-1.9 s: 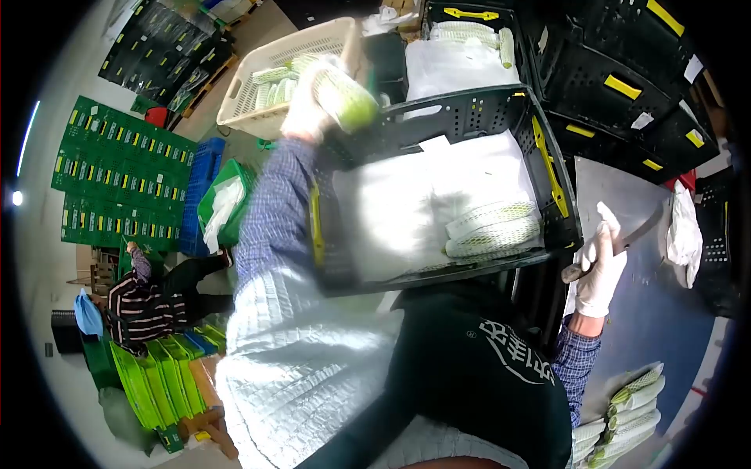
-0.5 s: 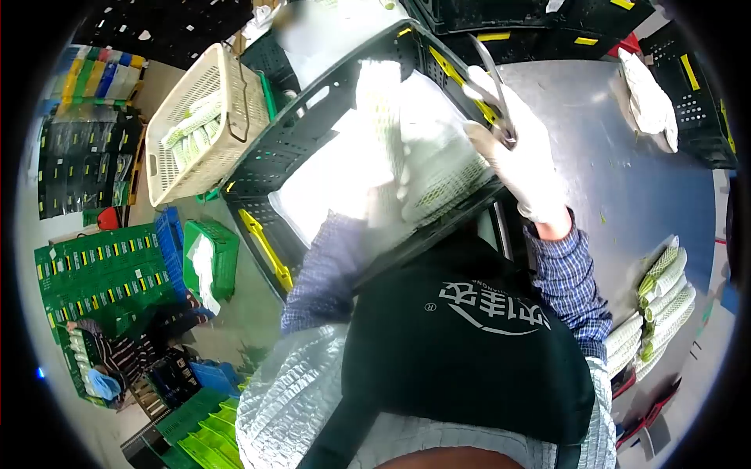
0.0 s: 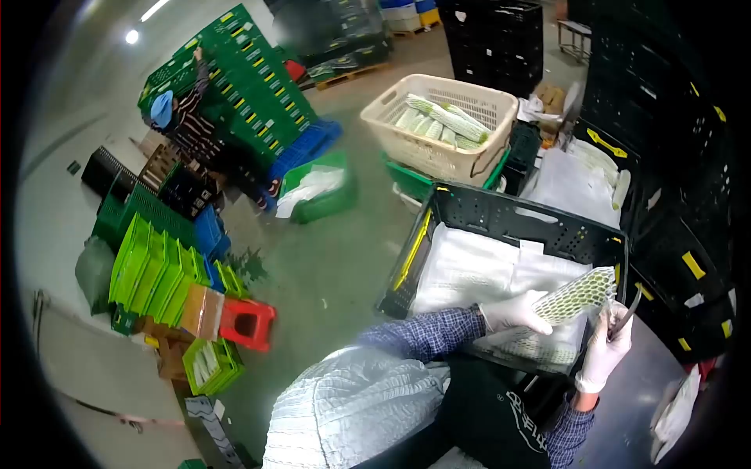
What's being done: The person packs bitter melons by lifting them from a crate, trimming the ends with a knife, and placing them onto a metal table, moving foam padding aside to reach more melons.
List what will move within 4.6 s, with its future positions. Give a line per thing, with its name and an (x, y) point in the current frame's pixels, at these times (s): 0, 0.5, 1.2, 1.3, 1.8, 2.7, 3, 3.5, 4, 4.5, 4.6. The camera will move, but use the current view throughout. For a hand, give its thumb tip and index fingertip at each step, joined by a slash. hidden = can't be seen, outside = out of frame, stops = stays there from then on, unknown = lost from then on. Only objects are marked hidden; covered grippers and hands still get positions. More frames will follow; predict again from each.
curved knife: (625, 315) (504, 320) (541, 347) (537, 347) (573, 351) (640, 326) (632, 323) (576, 328) (570, 325) (571, 296) (574, 298)
bitter melon in foam net: (573, 298) (572, 296) (584, 291) (582, 293) (585, 303) (569, 313) (572, 312) (552, 303) (548, 304) (543, 299) (545, 297)
left hand: (548, 334)/(564, 308) (550, 329)/(559, 301) (553, 324)/(567, 318) (553, 324)/(567, 318) (551, 321)/(562, 313) (555, 314)/(555, 339) (551, 314)/(558, 339) (549, 325)/(559, 310) (554, 334)/(564, 320) stops
right hand: (604, 312)/(608, 312) (530, 337)/(535, 316) (564, 358)/(575, 327) (561, 360)/(571, 329) (592, 357)/(601, 337) (619, 333)/(618, 318) (613, 335)/(607, 329) (552, 343)/(559, 328) (555, 326)/(555, 322) (557, 321)/(567, 317) (562, 321)/(572, 317)

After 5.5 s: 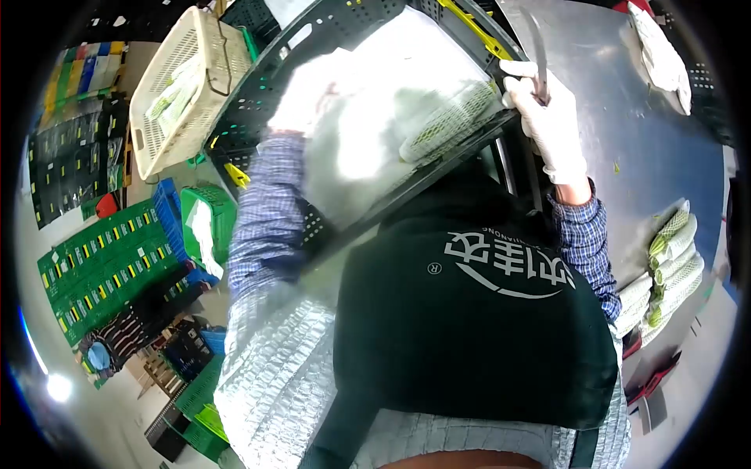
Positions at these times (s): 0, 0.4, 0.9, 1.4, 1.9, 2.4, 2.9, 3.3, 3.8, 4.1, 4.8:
curved knife: (539, 56) (588, 111) (484, 50) (363, 148) (394, 126) (453, 111) (493, 76) (488, 47) (479, 13) (547, 132) (488, 14)
bitter melon in foam net: (448, 123) (464, 112) (439, 67) (367, 54) (396, 53) (330, 52) (384, 45) (401, 74) (369, 103) (397, 72) (459, 150)
left hand: (352, 75)/(348, 61) (457, 137)/(443, 109) (430, 126)/(406, 68) (365, 83)/(360, 50) (420, 113)/(395, 51) (381, 102)/(358, 44) (381, 63)/(331, 30) (385, 94)/(339, 52) (343, 85)/(351, 52) (362, 60)/(342, 31) (374, 69)/(316, 30)
right hand: (511, 85)/(507, 67) (563, 121)/(559, 116) (484, 67)/(493, 6) (401, 128)/(379, 99) (429, 104)/(422, 50) (430, 124)/(424, 108) (516, 81)/(510, 32) (571, 41)/outside (456, 72)/(442, 76) (474, 120)/(475, 72) (481, 47)/(445, 52)

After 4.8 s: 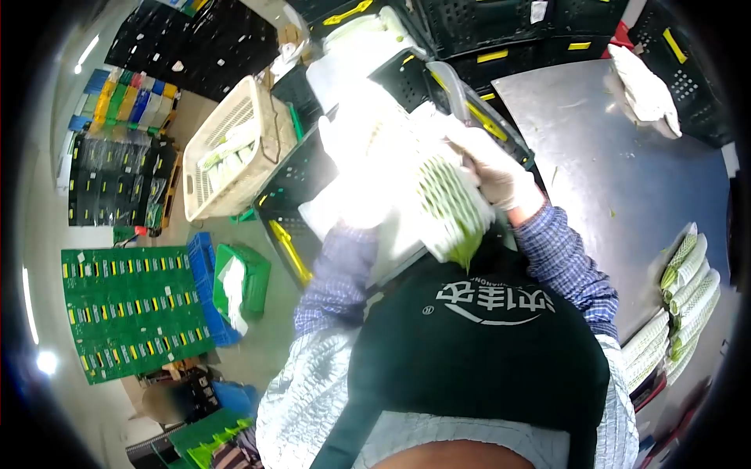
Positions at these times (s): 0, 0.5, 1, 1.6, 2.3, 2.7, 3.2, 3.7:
curved knife: (455, 100) (460, 122) (434, 127) (427, 200) (395, 259) (419, 244) (558, 179) (451, 112)
bitter melon in foam net: (432, 188) (427, 117) (420, 147) (423, 159) (442, 146) (430, 141) (404, 156) (382, 166)
left hand: (389, 147)/(351, 118) (444, 198)/(431, 136) (441, 219)/(432, 173) (434, 221)/(429, 180) (417, 196)/(397, 163) (400, 181)/(384, 156) (384, 172)/(360, 151) (380, 160)/(362, 138)
right hand: (451, 124)/(432, 131) (429, 158)/(444, 97) (449, 133)/(444, 99) (458, 168)/(451, 155) (430, 232)/(405, 230) (459, 219)/(421, 209) (489, 179)/(476, 158) (405, 185)/(399, 164)

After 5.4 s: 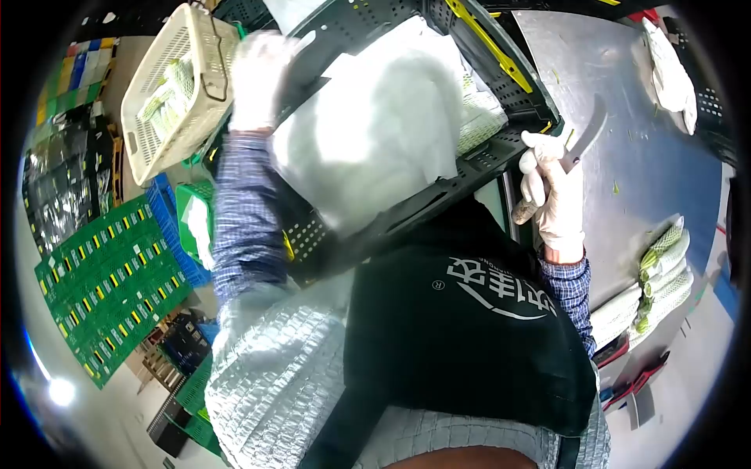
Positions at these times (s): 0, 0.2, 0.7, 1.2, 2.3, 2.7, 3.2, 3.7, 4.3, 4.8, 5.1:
curved knife: (582, 141) (582, 133) (563, 125) (550, 121) (534, 111) (533, 110) (530, 108) (334, 230) (373, 313) (559, 165) (473, 176)
white foam sheet: (370, 135) (375, 121) (333, 157) (306, 151) (312, 134) stops
bitter melon in foam net: hidden hidden hidden hidden (344, 137) (341, 136) (331, 133) (331, 157) (307, 163) (388, 150) (416, 167)
left hand: (287, 57)/(276, 32) (404, 120)/(426, 99) (354, 221)/(344, 179) (284, 156)/(268, 152) (342, 159)/(321, 140) (350, 157)/(325, 137) (338, 161)/(314, 129) (375, 186)/(348, 103) (388, 227)/(352, 137) (384, 218)/(356, 119) (400, 220)/(381, 118)
right hand: (542, 146)/(525, 137) (538, 141)/(522, 134) (526, 138)/(508, 134) (516, 136)/(497, 132) (500, 128)/(487, 127) (496, 128)/(484, 129) (493, 130)/(479, 131) (360, 184)/(322, 129) (400, 259)/(379, 260) (501, 182)/(494, 170) (535, 165)/(528, 110)

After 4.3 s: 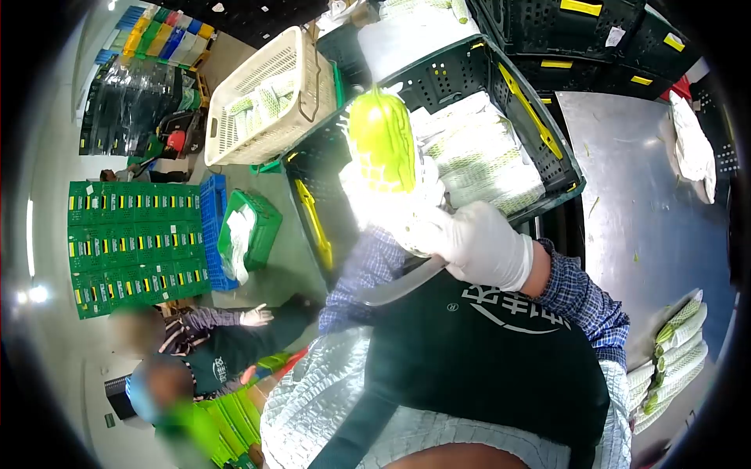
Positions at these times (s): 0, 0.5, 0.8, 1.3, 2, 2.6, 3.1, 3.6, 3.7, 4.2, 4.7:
curved knife: (405, 281) (557, 169) (496, 164) (550, 111) (547, 109) (425, 241) (426, 246) (489, 214) (509, 195) (525, 185) (506, 184)
bitter melon in foam net: (387, 158) (444, 170) (461, 176) (449, 169) (471, 159) (467, 142) (451, 130) (351, 125) (289, 104) hidden hidden
left hand: (433, 220)/(420, 158) (431, 213)/(425, 144) (442, 222)/(443, 148) (454, 189)/(435, 131) (482, 226)/(469, 174) (463, 210)/(460, 188) (459, 190)/(466, 165) (354, 141)/(361, 123) (299, 111)/(298, 95) (388, 174)/(374, 161) (389, 192)/(377, 170)
right hand: (438, 241)/(422, 232) (516, 179)/(513, 173) (539, 168)/(526, 119) (538, 145)/(529, 147) (501, 142)/(512, 85) (460, 212)/(459, 200) (473, 229)/(452, 220) (489, 202)/(475, 168) (502, 195)/(489, 166) (519, 195)/(512, 169) (507, 187)/(498, 164)

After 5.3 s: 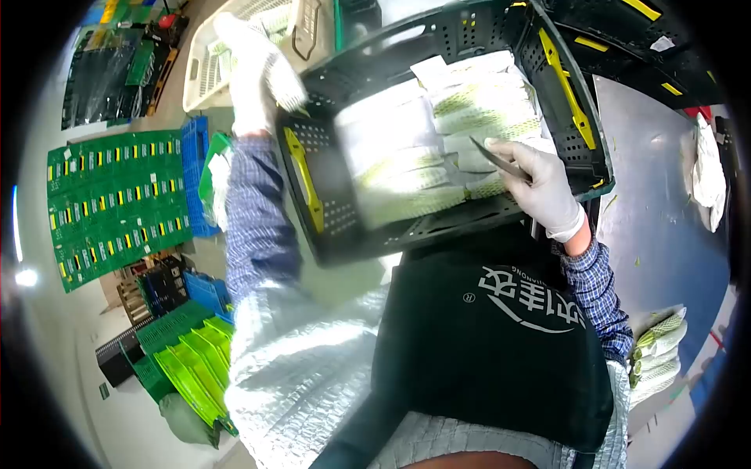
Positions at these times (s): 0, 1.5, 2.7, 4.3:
curved knife: (502, 162) (414, 166) (491, 121) (574, 112)
bitter melon in foam net: hidden (418, 130) (427, 149) hidden
left hand: (273, 61)/(270, 56) (421, 132)/(407, 93) (447, 143)/(429, 117) (402, 139)/(401, 127)
right hand: (505, 171)/(491, 143) (457, 150)/(444, 114) (470, 165)/(473, 152) (537, 127)/(532, 125)

